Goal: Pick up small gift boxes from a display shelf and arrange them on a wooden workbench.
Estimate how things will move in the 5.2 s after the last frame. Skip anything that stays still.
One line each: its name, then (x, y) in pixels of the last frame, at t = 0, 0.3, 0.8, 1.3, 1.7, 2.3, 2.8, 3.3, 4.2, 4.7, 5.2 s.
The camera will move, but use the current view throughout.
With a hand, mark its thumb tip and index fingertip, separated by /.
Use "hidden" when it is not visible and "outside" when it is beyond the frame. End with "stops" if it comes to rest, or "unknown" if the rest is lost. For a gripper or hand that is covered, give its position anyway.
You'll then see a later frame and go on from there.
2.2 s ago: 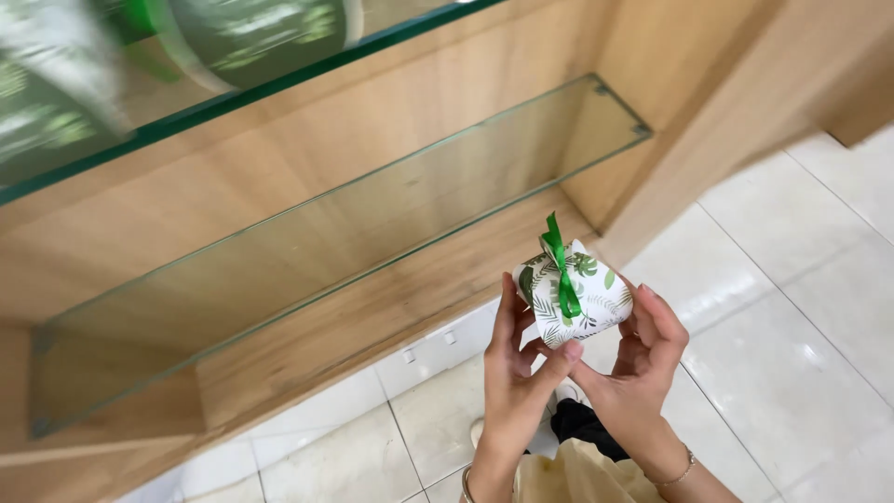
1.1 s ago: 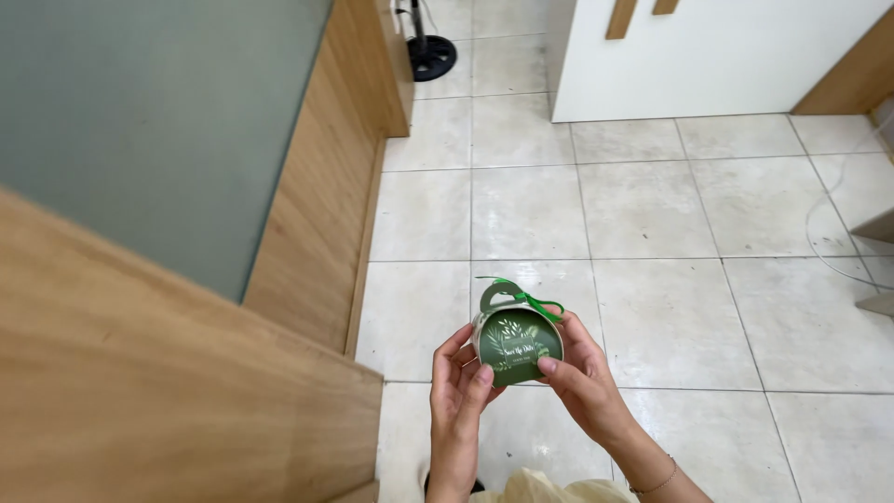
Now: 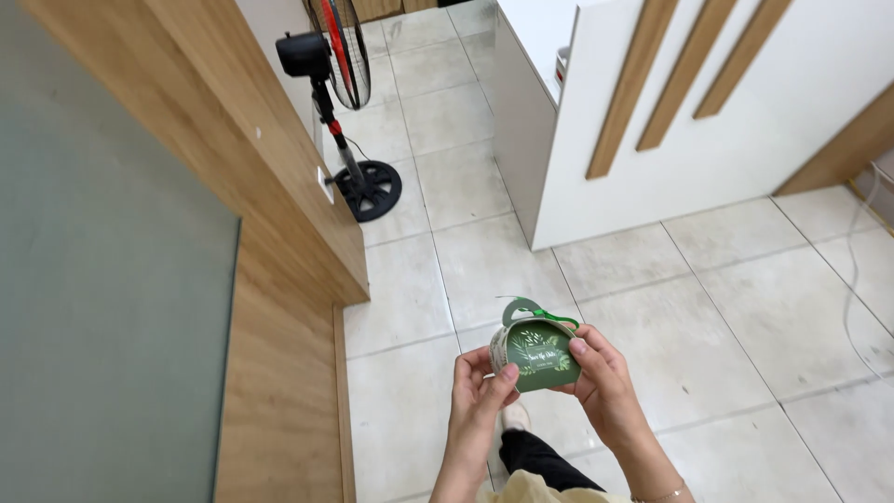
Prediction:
green and white leaf-print gift box with ribbon: (536, 351) (502, 172) (443, 31) outside outside outside outside outside outside outside outside
left hand: (510, 364)/(497, 350) (479, 191)/(474, 195) (424, 45)/(428, 59) outside outside outside outside outside outside outside outside
right hand: (579, 341)/(557, 328) (537, 169)/(523, 168) (471, 37)/(462, 41) outside outside outside outside outside outside outside outside

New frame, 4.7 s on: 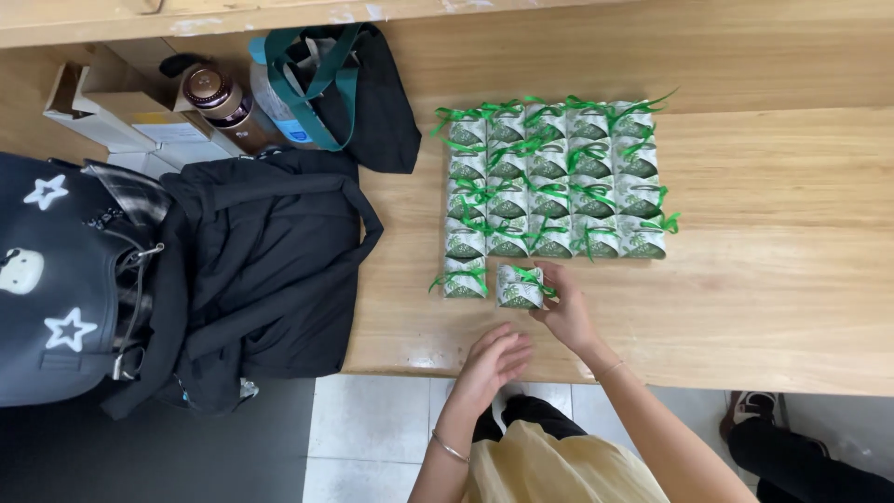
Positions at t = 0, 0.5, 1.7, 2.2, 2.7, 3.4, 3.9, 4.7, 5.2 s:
left hand: (509, 337)/(510, 325) (493, 312)/(497, 309) (494, 392)/(496, 351) outside/(383, 481) outside outside outside outside outside
right hand: (531, 313)/(537, 264) (526, 303)/(531, 258) (519, 340)/(512, 314) (422, 439)/(407, 419) outside outside outside outside outside

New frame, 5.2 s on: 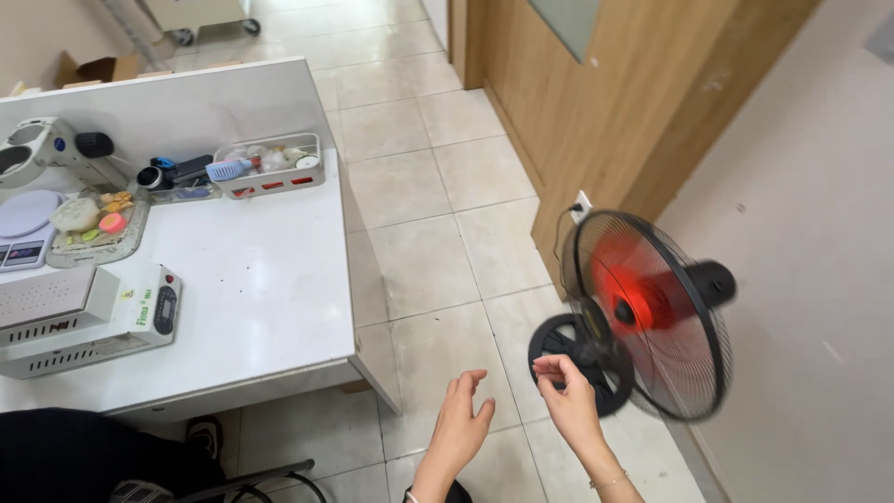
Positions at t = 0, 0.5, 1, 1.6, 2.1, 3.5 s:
left hand: (490, 400)/(482, 373) (425, 215)/(420, 203) (429, 130)/(425, 123) (396, 43)/(392, 41) outside outside
right hand: (541, 376)/(538, 363) (471, 217)/(467, 211) (464, 128)/(462, 126) (436, 37)/(433, 37) outside outside

